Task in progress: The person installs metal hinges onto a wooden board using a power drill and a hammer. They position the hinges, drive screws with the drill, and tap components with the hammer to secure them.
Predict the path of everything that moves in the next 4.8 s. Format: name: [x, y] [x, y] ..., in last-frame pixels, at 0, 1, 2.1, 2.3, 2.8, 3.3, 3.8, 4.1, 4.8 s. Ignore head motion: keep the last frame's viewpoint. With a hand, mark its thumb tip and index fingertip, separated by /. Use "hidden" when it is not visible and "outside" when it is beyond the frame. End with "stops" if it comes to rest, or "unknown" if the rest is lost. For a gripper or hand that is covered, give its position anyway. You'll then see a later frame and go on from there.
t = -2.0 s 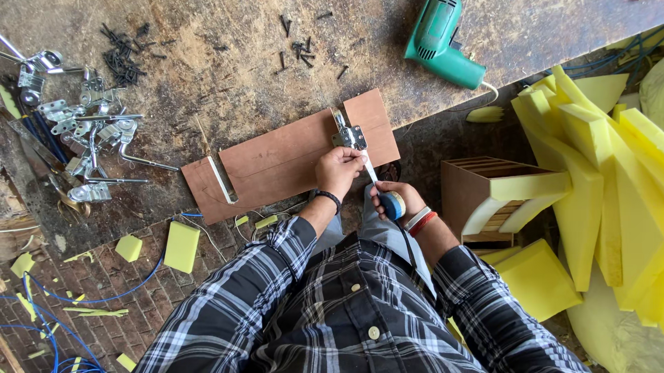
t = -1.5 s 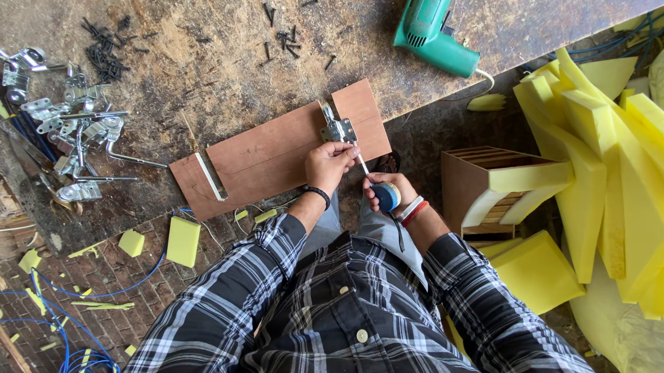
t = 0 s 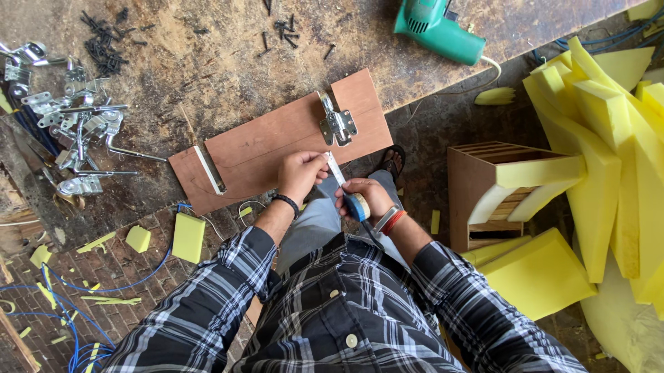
blue tape measure: [356, 205] [360, 201] [354, 150] [312, 106] [227, 18] [237, 23] stops
green power drill: [431, 23] [431, 23] [431, 23] [431, 23] outside [424, 137] [432, 189] [433, 192] [426, 171]
black screw: hidden hidden hidden hidden hidden [343, 84] [383, 110] [395, 122] hidden
left hand: [326, 156]/[328, 159] [337, 150]/[336, 156] [343, 143]/[350, 144] [340, 132]/[351, 121] [295, 52]/[284, 32] [338, 86]/[346, 75] [374, 98]/[381, 103] [389, 117]/[400, 121] [399, 121]/[407, 122]
right hand: [347, 183]/[340, 192] [353, 181]/[344, 188] [355, 146]/[357, 133] [332, 112]/[343, 81] [442, 48]/outside [441, 191]/[444, 171] [453, 238]/[459, 219] [458, 241]/[471, 216] [453, 221]/[465, 196]

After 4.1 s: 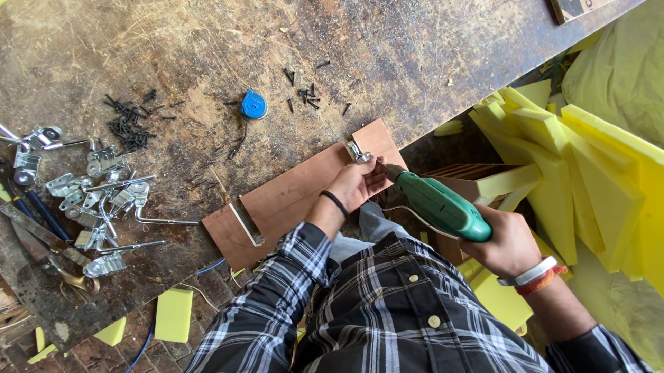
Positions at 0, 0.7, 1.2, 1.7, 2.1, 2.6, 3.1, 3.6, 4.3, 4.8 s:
green power drill: [441, 205] [431, 191] [425, 183] [409, 144] [425, 157] [426, 187] [416, 203] [416, 225] [396, 224] [392, 227]
black screw: hidden hidden hidden hidden hidden [339, 142] [341, 162] [350, 180] [357, 176] [359, 175]
left hand: [372, 160]/[381, 161] [379, 161]/[386, 161] [378, 164]/[388, 168] [313, 137]/[312, 135] [307, 105]/[293, 109] [332, 146]/[335, 142] [332, 152]/[337, 158] [342, 171]/[347, 176] [356, 173]/[364, 173] [358, 174]/[367, 172]
right hand: [461, 244]/[464, 223] [453, 229]/[455, 208] [453, 213]/[453, 196] [447, 162]/[451, 158] [450, 196]/[458, 184] [444, 231]/[432, 213] [436, 242]/[430, 232] [434, 264]/[431, 252] [411, 259]/[416, 241] [404, 260]/[414, 243]

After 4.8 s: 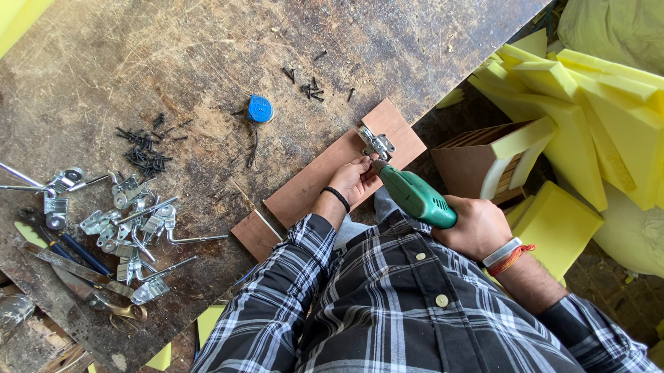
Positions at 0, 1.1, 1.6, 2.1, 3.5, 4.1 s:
green power drill: [417, 197] [415, 189] [416, 191] [404, 155] [395, 153] [399, 144]
left hand: [369, 157]/[378, 153] [374, 155]/[382, 150] [374, 155]/[383, 151] [351, 164]/[352, 166] [351, 205]/[359, 183] [353, 206]/[360, 184]
right hand: [434, 230]/[440, 212] [431, 220]/[442, 205] [430, 223]/[440, 207] [433, 175]/[446, 172] [431, 155]/[433, 141] [436, 154]/[441, 143]

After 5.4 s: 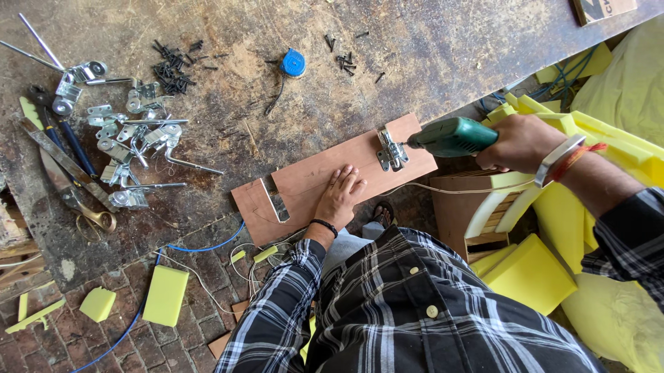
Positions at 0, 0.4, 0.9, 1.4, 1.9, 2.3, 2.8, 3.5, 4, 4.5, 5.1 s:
green power drill: [454, 137] [452, 136] [440, 130] [435, 128] [430, 124] [427, 129] [425, 127] [425, 122] [475, 74] [445, 62] [422, 31]
slotted wooden board: [332, 178] [332, 178] [332, 178] [332, 178] [332, 178] [332, 178] [332, 178] [325, 173] [315, 124] [300, 120] [254, 98]
metal hinge: [391, 152] [391, 152] [391, 152] [391, 152] [391, 152] [391, 152] [391, 152] [391, 152] [373, 109] [353, 93] [332, 75]
left hand: [350, 196]/[363, 180] [347, 193]/[363, 179] [347, 195]/[362, 180] [339, 194]/[354, 181] [335, 195]/[350, 177] [337, 191]/[352, 175] [337, 190]/[353, 175] [339, 191]/[353, 174] [306, 122]/[306, 105] [297, 116]/[288, 76] [302, 198]/[293, 188]
right hand: [485, 160]/[498, 158] [480, 158]/[495, 157] [472, 148]/[480, 148] [467, 141]/[479, 135] [463, 138]/[472, 140] [465, 137]/[471, 130] [460, 138]/[467, 129] [460, 136]/[469, 134] [477, 114]/[472, 106] [432, 94]/[453, 82] [399, 67]/[417, 29]

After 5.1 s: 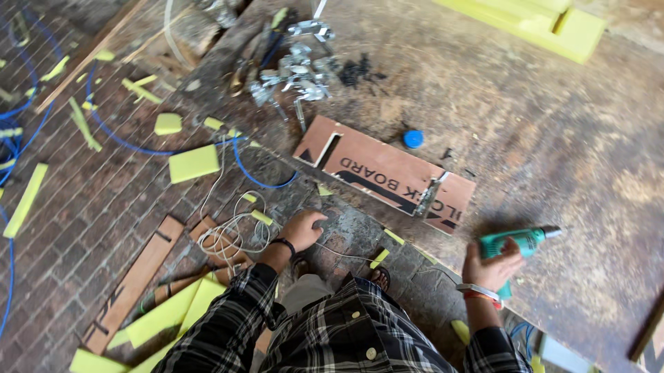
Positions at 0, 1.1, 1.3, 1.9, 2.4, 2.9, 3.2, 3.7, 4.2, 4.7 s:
left hand: [321, 229]/[325, 218] [163, 301]/[163, 292] [129, 304]/[131, 296] outside outside outside outside outside outside outside
right hand: [472, 244]/[511, 240] [194, 203]/[189, 182] [164, 198]/[158, 179] [32, 127]/[24, 120] outside outside outside outside outside outside

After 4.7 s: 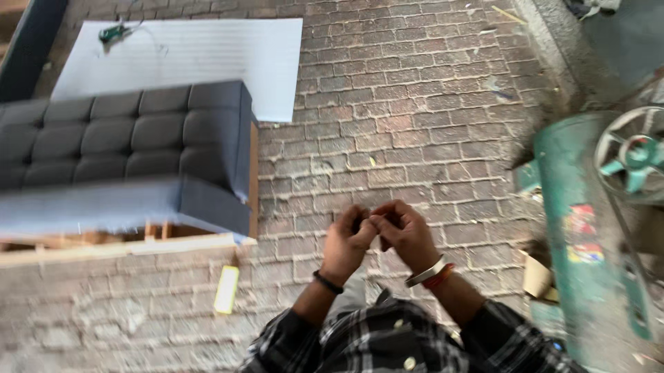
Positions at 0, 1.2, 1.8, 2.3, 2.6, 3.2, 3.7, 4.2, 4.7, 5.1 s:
left hand: [370, 220]/[369, 224] outside outside outside outside outside outside outside outside outside
right hand: [375, 218]/[375, 216] outside outside outside outside outside outside outside outside outside

